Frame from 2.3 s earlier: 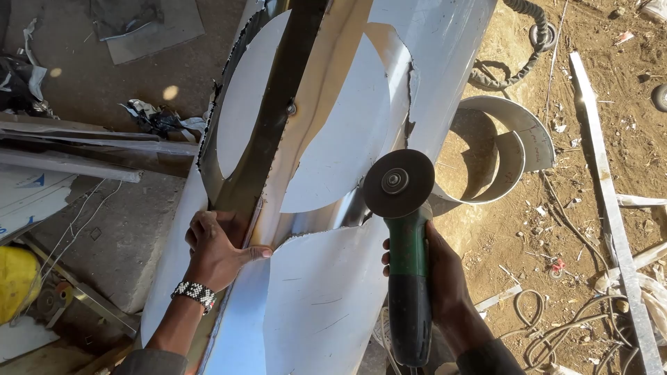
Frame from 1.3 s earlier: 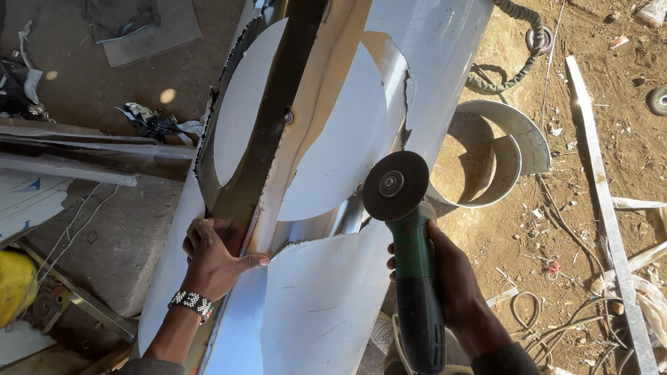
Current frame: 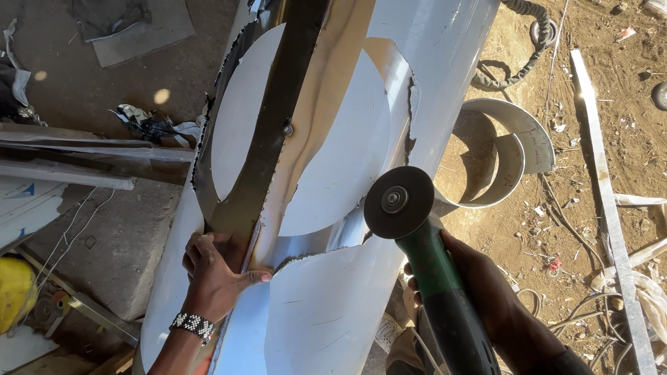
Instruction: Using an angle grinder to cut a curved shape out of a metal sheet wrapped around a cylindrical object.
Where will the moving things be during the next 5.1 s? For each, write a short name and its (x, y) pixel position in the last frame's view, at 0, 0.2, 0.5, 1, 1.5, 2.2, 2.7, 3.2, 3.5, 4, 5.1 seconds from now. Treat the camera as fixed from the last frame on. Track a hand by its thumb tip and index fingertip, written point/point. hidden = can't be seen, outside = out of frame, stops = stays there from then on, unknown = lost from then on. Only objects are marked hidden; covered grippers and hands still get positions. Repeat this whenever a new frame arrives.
green and black angle grinder: (432, 270) (432, 269) (434, 268) (436, 264) (439, 260) (443, 255) (446, 248) (448, 242) (449, 238) (450, 232) (460, 215)
right hand: (440, 227)/(405, 253) (440, 227)/(407, 252) (441, 225)/(406, 251) (444, 221)/(410, 246) (449, 218)/(412, 245) (452, 212)/(417, 237) (454, 206)/(419, 233) (455, 198)/(419, 228) (457, 195)/(421, 225) (459, 189)/(425, 219) (464, 172)/(429, 206)

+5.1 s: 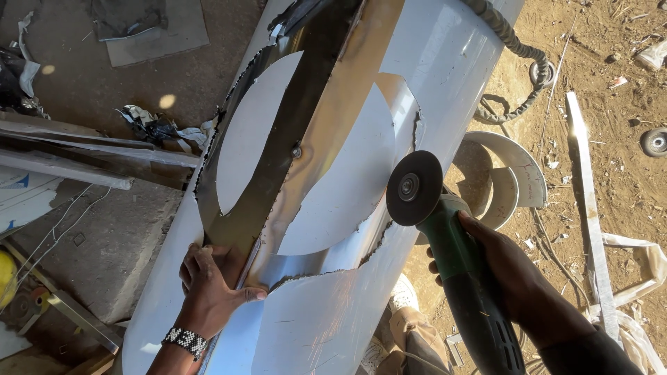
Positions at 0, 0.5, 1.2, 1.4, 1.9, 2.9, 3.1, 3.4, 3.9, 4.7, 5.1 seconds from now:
green and black angle grinder: (456, 253) (459, 245) (464, 234) (465, 231) (466, 224) (470, 208) (470, 202) (470, 197) (479, 208) (471, 196) (474, 190)
right hand: (463, 213)/(427, 241) (465, 206)/(433, 235) (465, 194)/(437, 223) (464, 190)/(439, 221) (463, 182)/(440, 213) (464, 167)/(445, 201) (464, 162)/(447, 192) (461, 155)/(446, 190) (477, 165)/(451, 208) (461, 153)/(447, 200) (464, 145)/(453, 187)

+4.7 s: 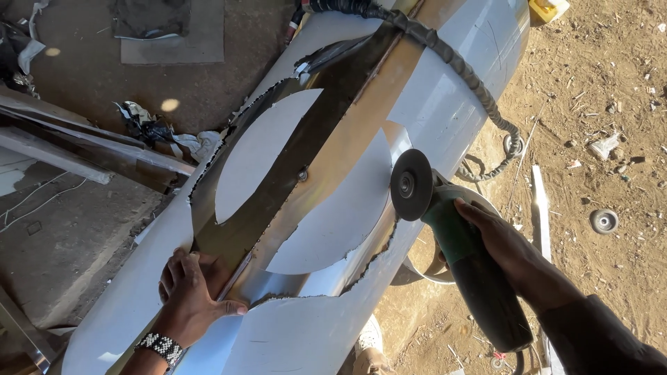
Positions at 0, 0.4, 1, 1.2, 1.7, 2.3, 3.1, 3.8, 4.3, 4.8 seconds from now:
green and black angle grinder: (460, 237) (463, 233) (466, 218) (466, 213) (469, 204) (476, 206) (464, 211) (466, 205) (468, 193) (469, 183)
right hand: (455, 199)/(438, 239) (459, 193)/(444, 228) (457, 178)/(438, 205) (456, 176)/(444, 199) (454, 167)/(438, 181) (474, 169)/(456, 197) (455, 174)/(446, 185) (453, 165)/(437, 165) (453, 156)/(440, 163) (449, 148)/(440, 165)

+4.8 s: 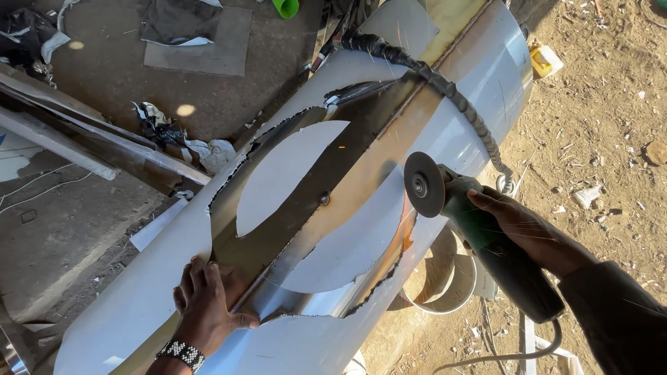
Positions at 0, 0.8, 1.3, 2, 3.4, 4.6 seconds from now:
green and black angle grinder: (483, 227) (482, 208) (478, 190) (470, 168) (455, 318) (396, 368)
left hand: (263, 321)/(212, 267) (262, 323)/(211, 268) (261, 325)/(212, 269) (261, 328)/(221, 275) (256, 329)/(222, 278) (224, 334)/(208, 277)
right hand: (469, 195)/(457, 207) (466, 176)/(453, 179) (460, 158)/(448, 160) (445, 137)/(439, 135) (466, 284)/(430, 300) (412, 339)/(373, 349)

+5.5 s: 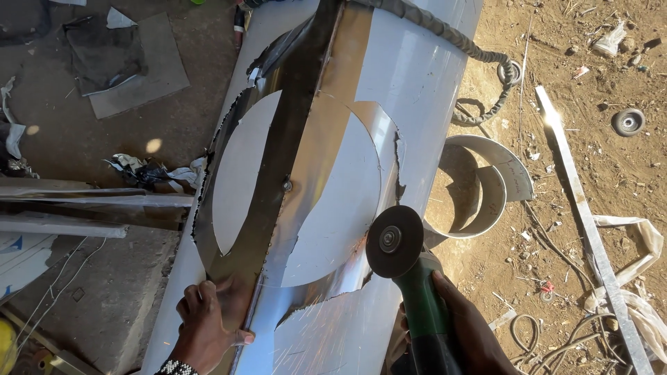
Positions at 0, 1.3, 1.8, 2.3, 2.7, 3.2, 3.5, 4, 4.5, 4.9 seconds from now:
green and black angle grinder: (423, 306) (443, 268) (442, 262) (449, 240) (453, 219) (450, 190) (453, 183) (461, 201) (453, 193) (446, 172)
right hand: (436, 269)/(398, 307) (444, 231)/(426, 241) (442, 221)/(418, 240) (442, 198)/(427, 202) (439, 175)/(424, 180) (431, 153)/(420, 162) (433, 145)/(419, 150) (446, 162)/(434, 175) (438, 156)/(427, 166) (428, 139)/(418, 142)

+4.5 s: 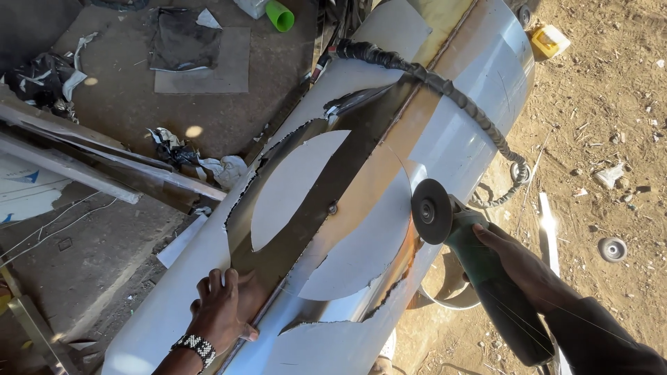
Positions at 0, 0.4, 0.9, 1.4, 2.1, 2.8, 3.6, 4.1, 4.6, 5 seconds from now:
green and black angle grinder: (479, 260) (479, 242) (477, 219) (472, 199) (459, 175) (455, 152) (439, 140) (479, 326) outside (421, 372)
right hand: (476, 228)/(461, 232) (474, 212)/(460, 211) (466, 188)/(454, 187) (457, 171)/(448, 169) (434, 144)/(432, 137) (427, 129)/(419, 129) (406, 118)/(404, 102) (486, 296)/(485, 276) (435, 349)/(395, 354) (439, 340)/(402, 344)

